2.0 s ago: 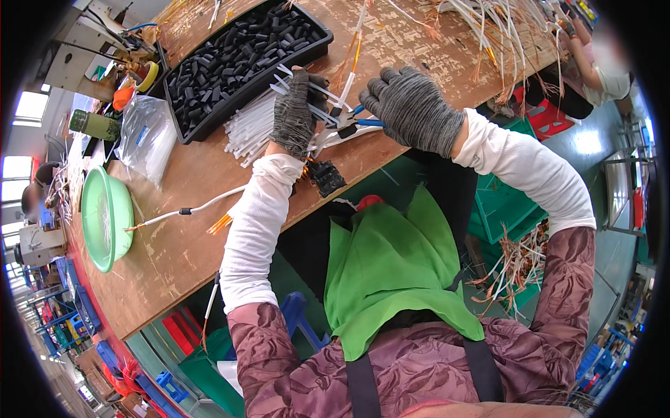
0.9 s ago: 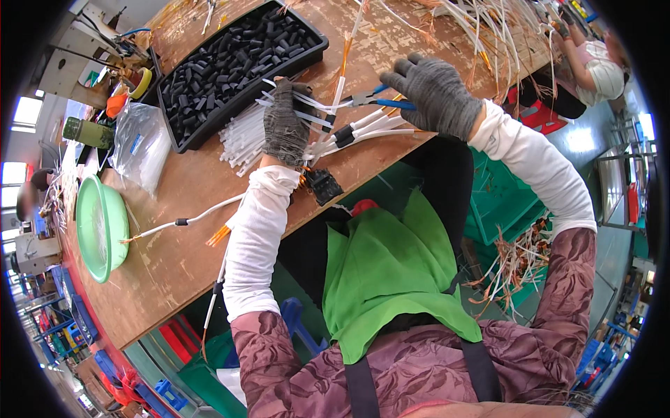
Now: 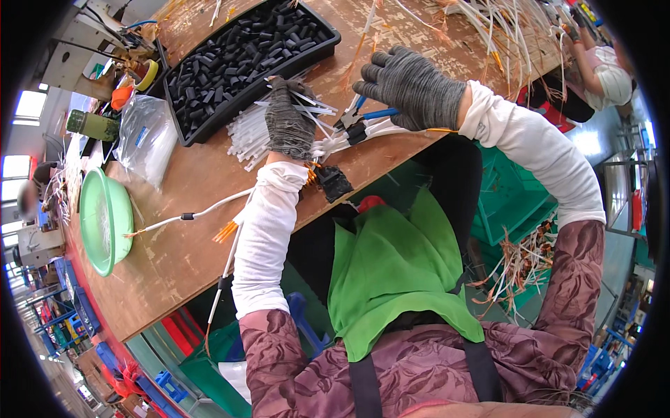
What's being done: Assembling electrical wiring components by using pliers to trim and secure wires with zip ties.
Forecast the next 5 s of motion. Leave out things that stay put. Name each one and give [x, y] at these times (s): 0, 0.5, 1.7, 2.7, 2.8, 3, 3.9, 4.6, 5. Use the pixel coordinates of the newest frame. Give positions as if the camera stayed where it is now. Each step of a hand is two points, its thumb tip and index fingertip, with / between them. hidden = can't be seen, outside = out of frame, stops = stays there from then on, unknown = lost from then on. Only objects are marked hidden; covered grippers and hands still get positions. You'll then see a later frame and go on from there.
blue-handled cutting pliers: [361, 113] [391, 108] [450, 71] stops
copper coil with white-sleeved leads: [307, 171] [307, 171] [302, 162] [286, 220] [291, 218] [319, 175] [306, 207] [295, 189] [300, 191]
bunch of cut zip tie tails: [307, 108] [266, 118] hidden hidden hidden hidden hidden hidden hidden
left hand: [277, 78]/[294, 88] [262, 95]/[273, 96] [312, 145]/[294, 135] [286, 164]/[280, 148] [292, 169]/[285, 156] [312, 186]/[304, 180] [341, 179]/[327, 153] [368, 136]/[356, 127] [372, 130]/[365, 133]
right hand: [394, 103]/[368, 84] [417, 100]/[402, 89] [400, 130]/[354, 82] [400, 103]/[391, 87] [399, 108]/[391, 93] [401, 126]/[393, 114] [386, 149]/[383, 130] [413, 95]/[404, 101] [492, 66]/[492, 80]

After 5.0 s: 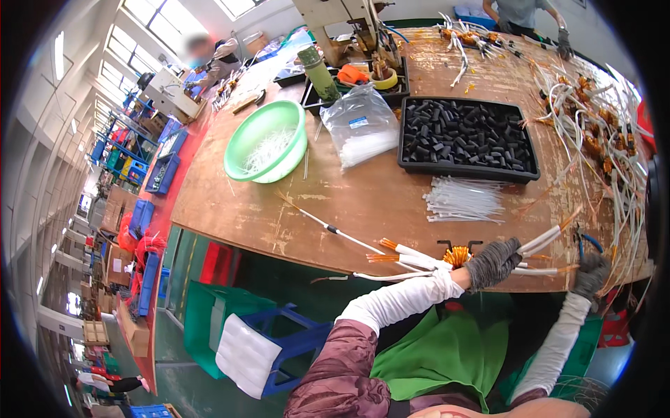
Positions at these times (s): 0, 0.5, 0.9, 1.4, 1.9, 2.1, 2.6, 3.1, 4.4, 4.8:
copper coil with white-sleeved leads: [456, 259] [455, 258] [460, 261] [456, 256] [457, 260] [457, 261] [466, 255] [458, 250] [486, 254] [471, 256]
left hand: [520, 254]/[515, 253] [520, 257]/[519, 253] [521, 268]/[518, 264] [514, 266]/[513, 260] [516, 265]/[515, 264] [520, 258]/[515, 261] [525, 254]/[522, 255] [516, 254]/[511, 261] [514, 268]/[510, 262] [494, 263]/[488, 259]
right hand: [608, 256]/[602, 267] [537, 255]/[539, 242] [567, 259]/[574, 258] [558, 292]/[564, 286] [539, 273]/[548, 270] [598, 257]/[603, 255] [549, 281]/[553, 273] [620, 245]/[625, 247] [485, 118]/[488, 104] unknown

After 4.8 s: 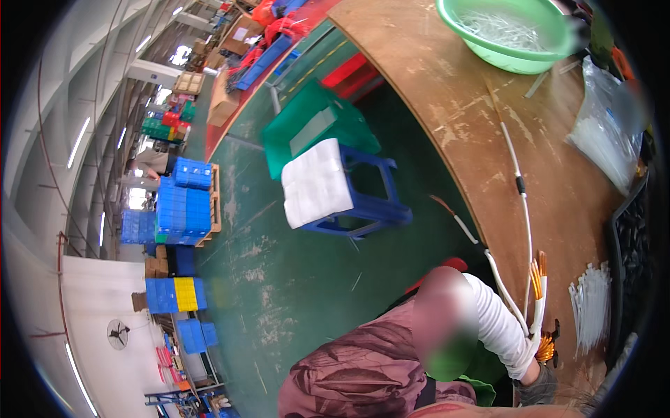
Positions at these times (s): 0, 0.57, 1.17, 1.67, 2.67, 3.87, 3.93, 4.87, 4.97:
left hand: [539, 379]/[542, 369] [538, 392]/[541, 387] [550, 385]/[542, 384] [553, 383]/[546, 380] [550, 387]/[543, 384] stops

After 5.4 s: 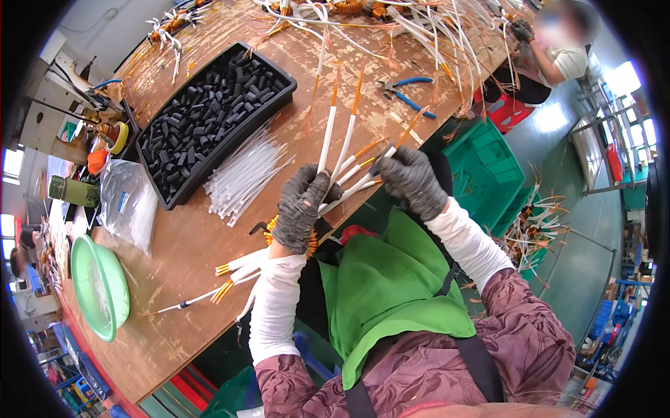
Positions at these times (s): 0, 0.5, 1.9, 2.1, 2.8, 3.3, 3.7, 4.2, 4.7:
copper coil with white-sleeved leads: [292, 236] [291, 234] [290, 235] [290, 239] [278, 238] [296, 208] [303, 202] [292, 234] [289, 237]
short black sleeve: [378, 168] [347, 182] [348, 185] [347, 188] hidden hidden hidden [353, 180] [351, 183]
short black sleeve: hidden hidden [371, 67] [368, 72] [371, 93] [372, 105] [360, 129] [341, 167] [339, 170]
left hand: [327, 174]/[335, 178] [324, 172]/[329, 177] [327, 178]/[335, 182] [328, 179]/[335, 185] [325, 178]/[329, 178] [348, 159]/[347, 157] [348, 148]/[347, 144] [323, 169]/[327, 170] [323, 176]/[329, 176]
right hand: [382, 161]/[374, 162] [363, 180]/[361, 188] outside/[356, 16] [401, 28]/[390, 35] [356, 105]/[364, 113] [378, 106]/[375, 107] [366, 136]/[358, 138] [367, 64]/[359, 73] [330, 36]/[342, 53]

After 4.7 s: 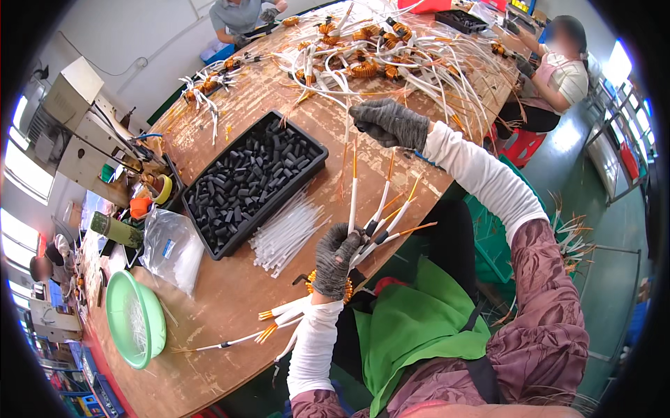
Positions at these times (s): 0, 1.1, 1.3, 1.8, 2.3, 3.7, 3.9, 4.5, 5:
short black sleeve: [357, 117] [367, 167] [362, 176] [350, 217] [361, 223] stops
small bunch of white zip ties: hidden hidden hidden hidden hidden [273, 240] [270, 237] [290, 199] [314, 226]
left hand: [357, 234]/[362, 233] [360, 234]/[365, 233] [360, 235]/[364, 234] [348, 233]/[353, 224] [348, 228]/[350, 219] [277, 255]/[270, 250] [269, 261]/[261, 255] [250, 255]/[251, 248] [283, 251]/[297, 239]
right hand: [355, 111]/[365, 125] [367, 162]/[365, 172] [364, 172]/[367, 179] [350, 214]/[353, 216] [364, 227]/[372, 227] [460, 207]/[450, 215] [414, 237]/[406, 246] [282, 203]/[271, 214] [328, 245]/[315, 253]

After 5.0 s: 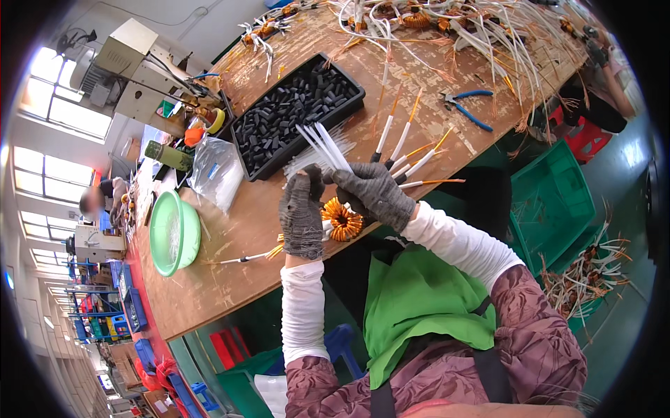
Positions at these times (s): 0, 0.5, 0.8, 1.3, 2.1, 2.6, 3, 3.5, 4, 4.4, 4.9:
small bunch of white zip ties: [331, 154] [403, 149] [391, 193] [418, 180] [414, 178] [414, 180] [413, 179] [398, 227] [432, 163] [424, 174] [419, 181]
white zip tie: hidden [319, 176] [346, 180] [373, 188] [391, 186] [393, 188] [395, 191] [400, 201] [404, 215] stops
left hand: [301, 174]/[317, 165] [311, 180]/[316, 174] [337, 186]/[337, 180] [370, 189]/[367, 185] [377, 196]/[379, 188] [382, 195]/[382, 187] [386, 197]/[387, 189] [395, 206]/[398, 194] [344, 215]/[335, 199] [353, 213]/[346, 200] [414, 201]/[409, 196]
right hand: [340, 173]/[330, 180] [397, 170]/[382, 170] [381, 214]/[376, 219] [408, 196]/[400, 190] [405, 196]/[400, 203] [405, 200]/[399, 206] [407, 198]/[401, 206] [401, 237]/[399, 238] [419, 182]/[411, 181] [424, 192]/[417, 201] [426, 200]/[413, 210]

